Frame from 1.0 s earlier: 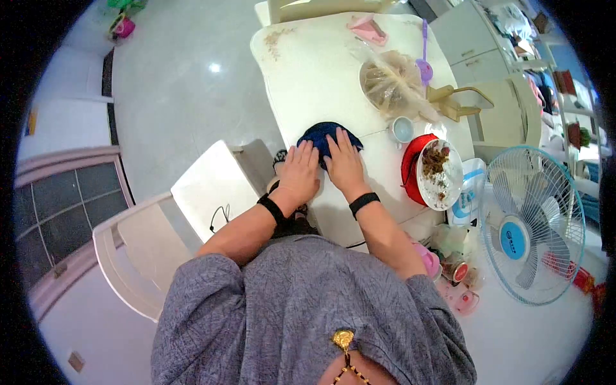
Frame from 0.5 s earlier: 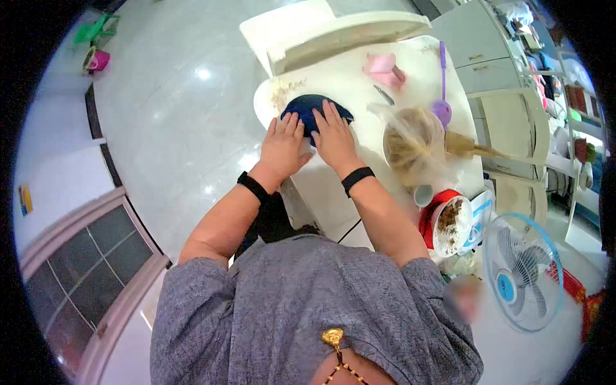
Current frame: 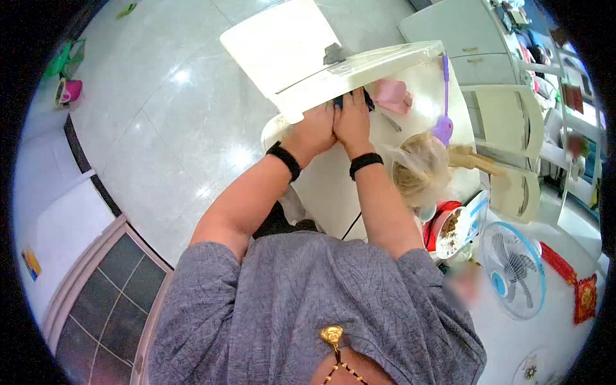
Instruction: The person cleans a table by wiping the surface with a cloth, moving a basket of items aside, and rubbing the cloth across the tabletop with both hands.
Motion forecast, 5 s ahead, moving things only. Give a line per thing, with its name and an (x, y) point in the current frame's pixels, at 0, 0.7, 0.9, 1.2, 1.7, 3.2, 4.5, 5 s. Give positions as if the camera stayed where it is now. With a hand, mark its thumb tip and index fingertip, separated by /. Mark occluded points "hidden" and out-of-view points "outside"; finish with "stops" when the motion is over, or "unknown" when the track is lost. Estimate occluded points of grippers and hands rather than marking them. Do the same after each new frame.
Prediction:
dark blue cloth: (354, 100) (341, 96) (367, 90) (378, 90) (386, 72) (314, 120) (366, 225) (300, 149)
pink plastic holder: (392, 95) (392, 95) (392, 95) (419, 97) (428, 87) stops
left hand: (336, 129)/(329, 101) (329, 148)/(330, 109) (353, 131)/(352, 97) (357, 127)/(362, 95) (365, 109)/(369, 78) (286, 171)/(296, 140) (332, 234)/(345, 228) (266, 188)/(285, 170)
right hand: (335, 105)/(343, 85) (340, 111)/(343, 87) (360, 102)/(370, 84) (369, 98)/(384, 86) (374, 75)/(387, 64) (304, 135)/(308, 111) (347, 232)/(366, 219) (291, 175)/(295, 147)

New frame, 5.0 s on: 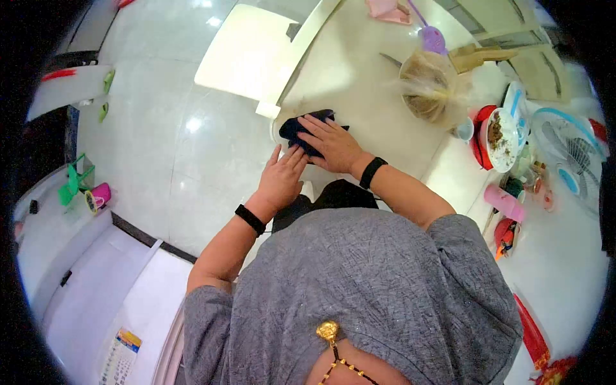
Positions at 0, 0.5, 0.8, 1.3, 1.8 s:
dark blue cloth: (308, 131) (350, 79) (353, 109) (335, 73) (287, 130)
left hand: (297, 179)/(305, 156) (337, 122)/(339, 93) (338, 158)/(343, 128) (328, 119)/(327, 93) (272, 161)/(277, 150)
right hand: (312, 158)/(302, 132) (348, 101)/(350, 74) (351, 130)/(351, 106) (334, 92)/(330, 68) (291, 149)/(284, 126)

